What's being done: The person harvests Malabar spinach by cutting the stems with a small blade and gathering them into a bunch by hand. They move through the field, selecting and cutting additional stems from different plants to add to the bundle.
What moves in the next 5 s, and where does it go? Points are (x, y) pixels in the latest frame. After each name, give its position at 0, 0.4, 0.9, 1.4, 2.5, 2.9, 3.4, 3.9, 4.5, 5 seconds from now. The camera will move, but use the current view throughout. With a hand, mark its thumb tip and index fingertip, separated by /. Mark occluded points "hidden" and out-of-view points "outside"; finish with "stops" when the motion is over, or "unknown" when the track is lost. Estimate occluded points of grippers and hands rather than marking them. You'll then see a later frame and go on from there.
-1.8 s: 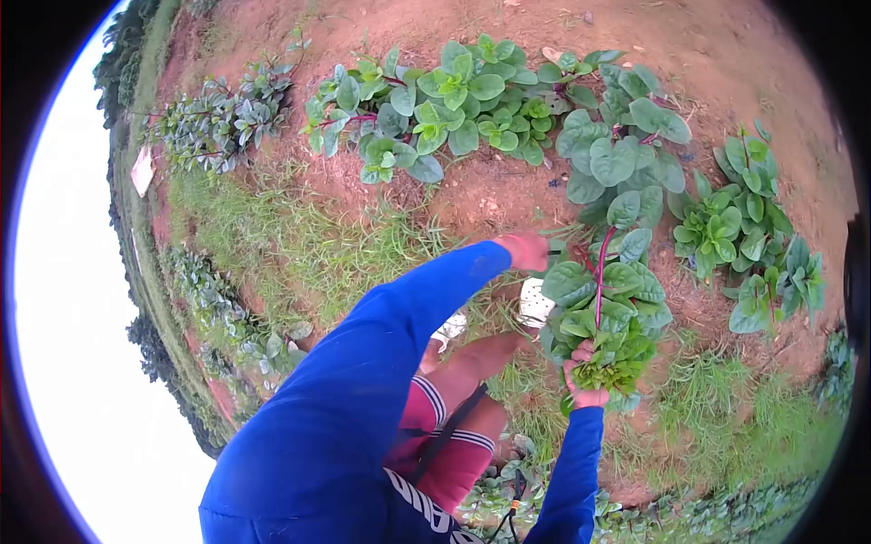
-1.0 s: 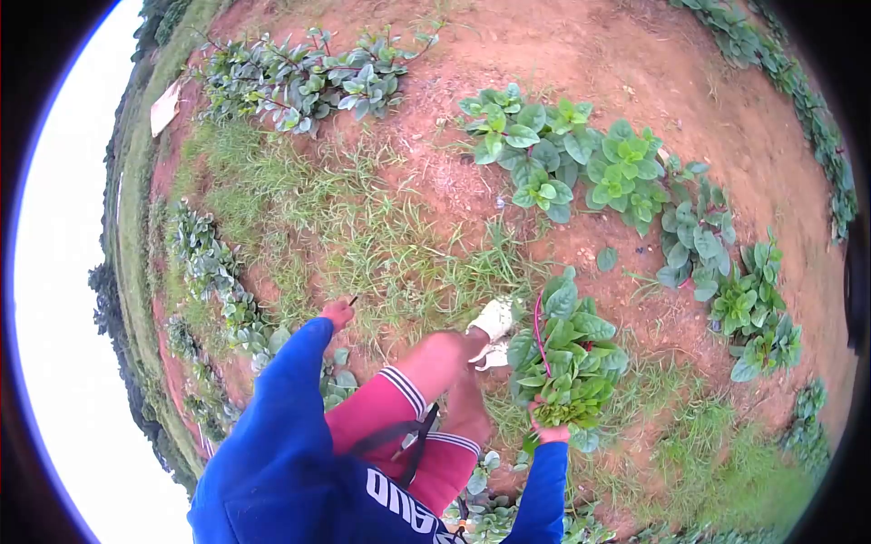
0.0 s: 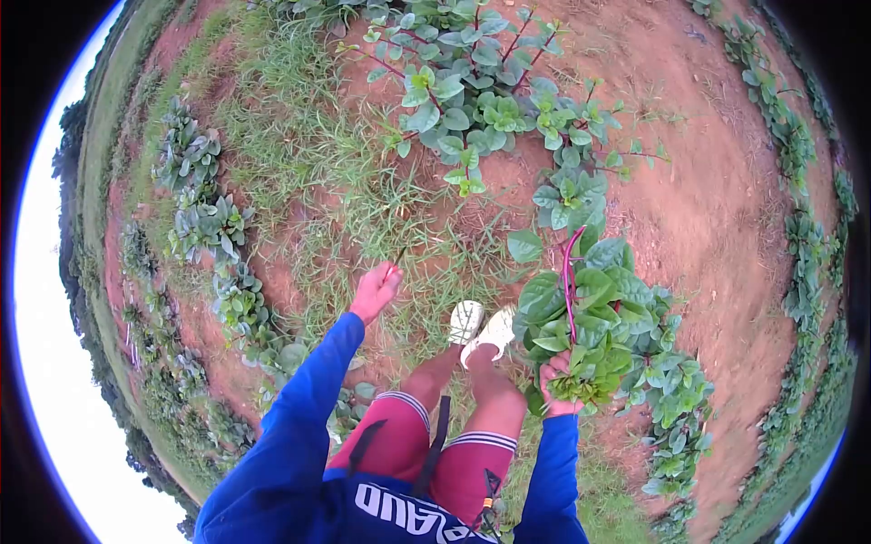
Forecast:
bunch of Malabar spinach: (588, 326) (572, 210) (492, 133) (461, 145) (522, 312) (509, 245) (455, 161) (461, 167) (470, 183) (593, 261)
small red-handled knife: (393, 267) (389, 99) (417, 107) hidden hidden (443, 185) (418, 116) (420, 117) (421, 118) (646, 121)
left hand: (399, 271)/(393, 275) (404, 96)/(390, 89) (424, 107)/(420, 109) (390, 143)/(402, 138) (402, 149)/(412, 144) (454, 184)/(452, 184) (420, 129)/(424, 120) (410, 109)/(415, 109) (418, 116)/(408, 119) (650, 129)/(641, 130)
right hand: (592, 358)/(581, 346) (582, 246)/(559, 222) (515, 153)/(482, 142) (467, 161)/(442, 150) (484, 355)/(469, 338) (504, 263)/(490, 242) (450, 181)/(438, 162) (454, 181)/(438, 168) (476, 207)/(454, 185) (607, 326)/(600, 303)

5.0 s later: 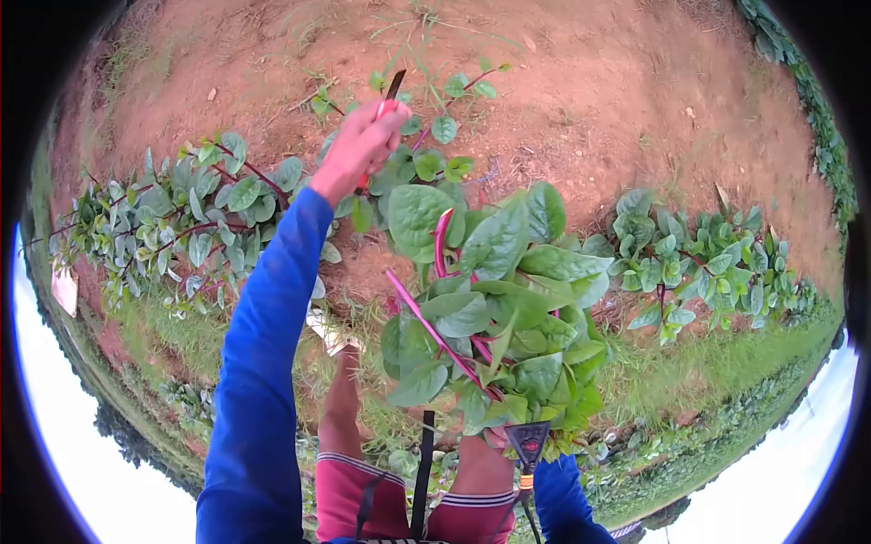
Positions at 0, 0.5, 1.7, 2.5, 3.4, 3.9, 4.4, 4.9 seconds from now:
bunch of Malabar spinach: (504, 326) (615, 280) (432, 295) (432, 294) (524, 291) (491, 342) (296, 315) (317, 296)
small red-handled knife: (386, 107) (506, 85) (380, 400) (416, 377) hidden hidden (157, 260) (253, 370)
left hand: (402, 111)/(398, 124) (519, 83)/(503, 97) (391, 398)/(388, 368) (419, 378)/(414, 372) (411, 239)/(404, 241) (282, 330)/(280, 325) (160, 264)/(161, 264) (252, 378)/(249, 371)
right hand: (562, 390)/(535, 385) (623, 337)/(604, 327) (423, 348)/(414, 331) (456, 303)/(423, 300) (556, 319)/(528, 320) (525, 371)/(498, 371) (317, 334)/(286, 313) (327, 326)/(310, 317)

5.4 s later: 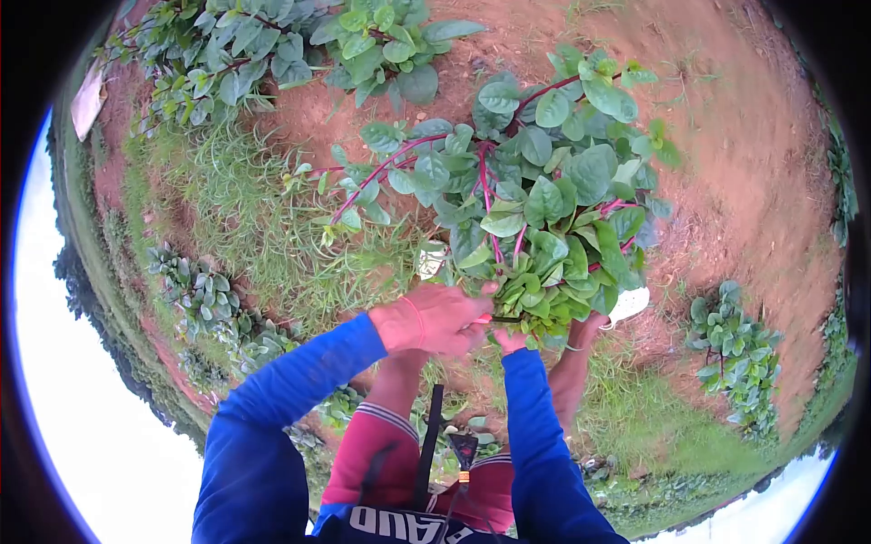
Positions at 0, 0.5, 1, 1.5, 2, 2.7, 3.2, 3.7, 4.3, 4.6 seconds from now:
bunch of Malabar spinach: (555, 258) (562, 257) (589, 277) (591, 286) (585, 281) (572, 263) (552, 234) (552, 256) (549, 269) (548, 271)
small red-handled knife: (490, 320) (554, 170) (602, 10) (599, 39) (595, 67) (536, 201) (482, 268) hidden hidden hidden
left hand: (470, 321)/(479, 303) (465, 123)/(454, 114) (622, 29)/(600, 13) (589, 36)/(565, 22) (610, 84)/(599, 81) (544, 202)/(540, 197) (498, 261)/(494, 256) (522, 183)/(524, 173) (520, 178)/(510, 169) (513, 174)/(506, 163)
right hand: (536, 278)/(514, 258) (546, 292)/(528, 273) (584, 318)/(579, 304) (586, 334)/(571, 309) (599, 317)/(571, 284) (590, 290)/(552, 254) (563, 261)/(535, 227) (551, 280)/(528, 251) (546, 297)/(523, 273) (549, 300)/(533, 280)

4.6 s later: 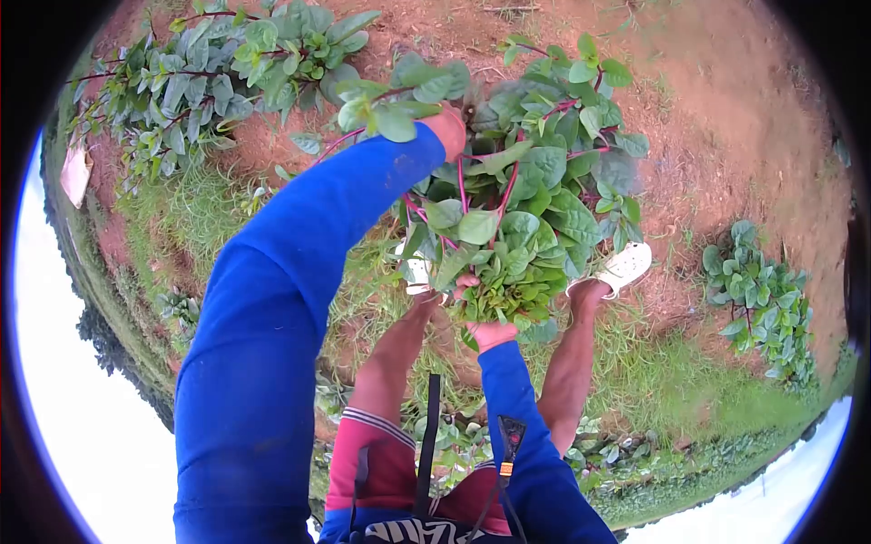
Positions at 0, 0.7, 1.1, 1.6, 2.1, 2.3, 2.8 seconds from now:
bunch of Malabar spinach: (510, 245) (495, 265) (435, 234) (488, 238) (498, 256) (508, 267) (493, 268)
small red-handled knife: hidden (252, 217) (324, 254) (328, 179) (335, 129) (311, 160) (268, 226)
left hand: (447, 148)/(440, 139) (234, 182)/(249, 179) (324, 259)/(327, 243) (346, 284)/(351, 270) (375, 159)/(374, 147) (299, 161)/(303, 155) (267, 202)/(279, 208)
right hand: (519, 278)/(492, 259) (523, 311)/(505, 289) (461, 262)/(428, 228) (499, 284)/(477, 259) (510, 302)/(493, 281) (524, 318)/(506, 298) (517, 331)/(500, 312)

